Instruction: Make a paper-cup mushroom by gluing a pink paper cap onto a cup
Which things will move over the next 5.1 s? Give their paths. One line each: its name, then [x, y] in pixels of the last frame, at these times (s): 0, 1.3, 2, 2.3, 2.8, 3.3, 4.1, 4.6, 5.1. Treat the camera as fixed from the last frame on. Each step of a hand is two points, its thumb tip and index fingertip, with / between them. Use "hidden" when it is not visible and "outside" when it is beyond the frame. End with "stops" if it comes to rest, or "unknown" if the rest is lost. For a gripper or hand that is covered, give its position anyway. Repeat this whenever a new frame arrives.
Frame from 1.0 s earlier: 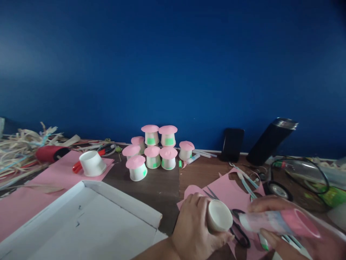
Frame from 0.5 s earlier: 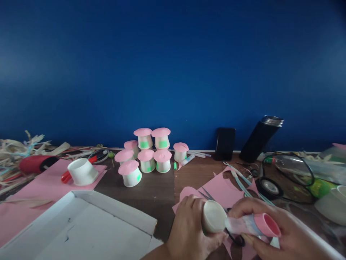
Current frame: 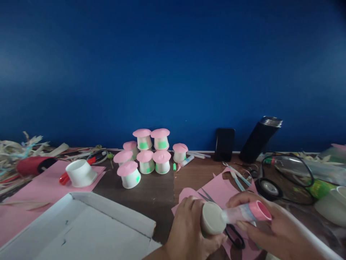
clear glue tube with pink end: [247, 213] [226, 193] [214, 206] [230, 201] [217, 205] [228, 203] [245, 206] [230, 197] [249, 187]
left hand: [218, 237]/[210, 209] [221, 240]/[209, 208] [222, 240]/[212, 207] [225, 243]/[210, 207] [223, 239]/[209, 209] [224, 242]/[209, 208] [225, 242]/[209, 209] [223, 241]/[209, 209] [229, 248]/[209, 204]
right hand: [234, 220]/[231, 218] [225, 199]/[219, 183] [213, 219]/[209, 209] [227, 215]/[222, 205] [221, 213]/[215, 208] [225, 213]/[221, 205] [234, 212]/[227, 202] [222, 203]/[224, 201] [247, 181]/[244, 188]

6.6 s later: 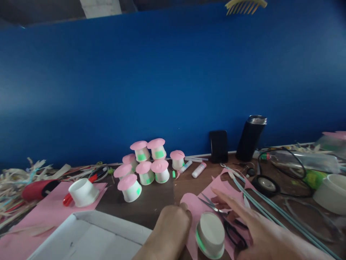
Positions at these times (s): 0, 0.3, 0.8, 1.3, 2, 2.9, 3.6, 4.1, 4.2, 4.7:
white paper cup with green marks: [210, 235] [210, 235] [215, 236] [215, 236] [202, 220] [205, 228] [204, 235] stops
round pink paper cap: [190, 203] [190, 203] [191, 203] [189, 190] [191, 188] [202, 208] [203, 212] stops
left hand: [179, 216]/[185, 223] [182, 221]/[185, 226] [184, 222]/[184, 225] [178, 197]/[180, 200] [178, 197]/[182, 194] [186, 218]/[195, 215] [189, 225]/[196, 222] [192, 228]/[196, 225] [192, 228]/[196, 225] [193, 231]/[197, 226]
right hand: [237, 259]/[216, 192] [220, 257]/[205, 197] [222, 257]/[202, 197] [221, 259]/[203, 196] [203, 244]/[199, 192] [209, 238]/[213, 185] [209, 233]/[211, 188] [203, 242]/[200, 199] [203, 243]/[199, 199] [199, 248]/[196, 196]

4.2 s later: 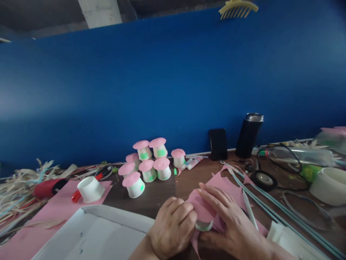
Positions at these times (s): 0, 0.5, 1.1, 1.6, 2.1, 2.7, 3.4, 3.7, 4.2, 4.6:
left hand: [192, 219]/[196, 216] [194, 221]/[197, 217] [201, 232]/[195, 219] [188, 200]/[189, 198] [189, 201]/[190, 200] [190, 204]/[194, 195] [190, 204]/[197, 200] [190, 203]/[198, 200] [192, 206]/[198, 198] [203, 214]/[197, 192]
right hand: [202, 232]/[199, 192] [199, 236]/[196, 190] [199, 246]/[195, 191] [203, 218]/[196, 189] [205, 211]/[197, 188] [205, 211]/[201, 186] [205, 214]/[204, 189] [208, 214]/[206, 188] [207, 207]/[207, 187] [207, 208]/[208, 187]

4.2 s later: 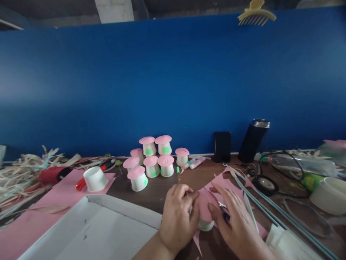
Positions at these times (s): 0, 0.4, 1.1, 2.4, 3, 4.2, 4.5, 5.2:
left hand: [197, 202]/[202, 195] [208, 210]/[203, 189] [206, 209]/[202, 192] [198, 204]/[200, 195] [198, 206]/[202, 195] [200, 206]/[201, 198] [200, 206]/[198, 204] [200, 206]/[198, 207]
right hand: [211, 205]/[212, 186] [211, 205]/[213, 186] [213, 211]/[210, 189] [212, 209]/[208, 189] [213, 210]/[208, 190] [212, 209]/[204, 187] [213, 210]/[206, 188] [212, 209]/[209, 187]

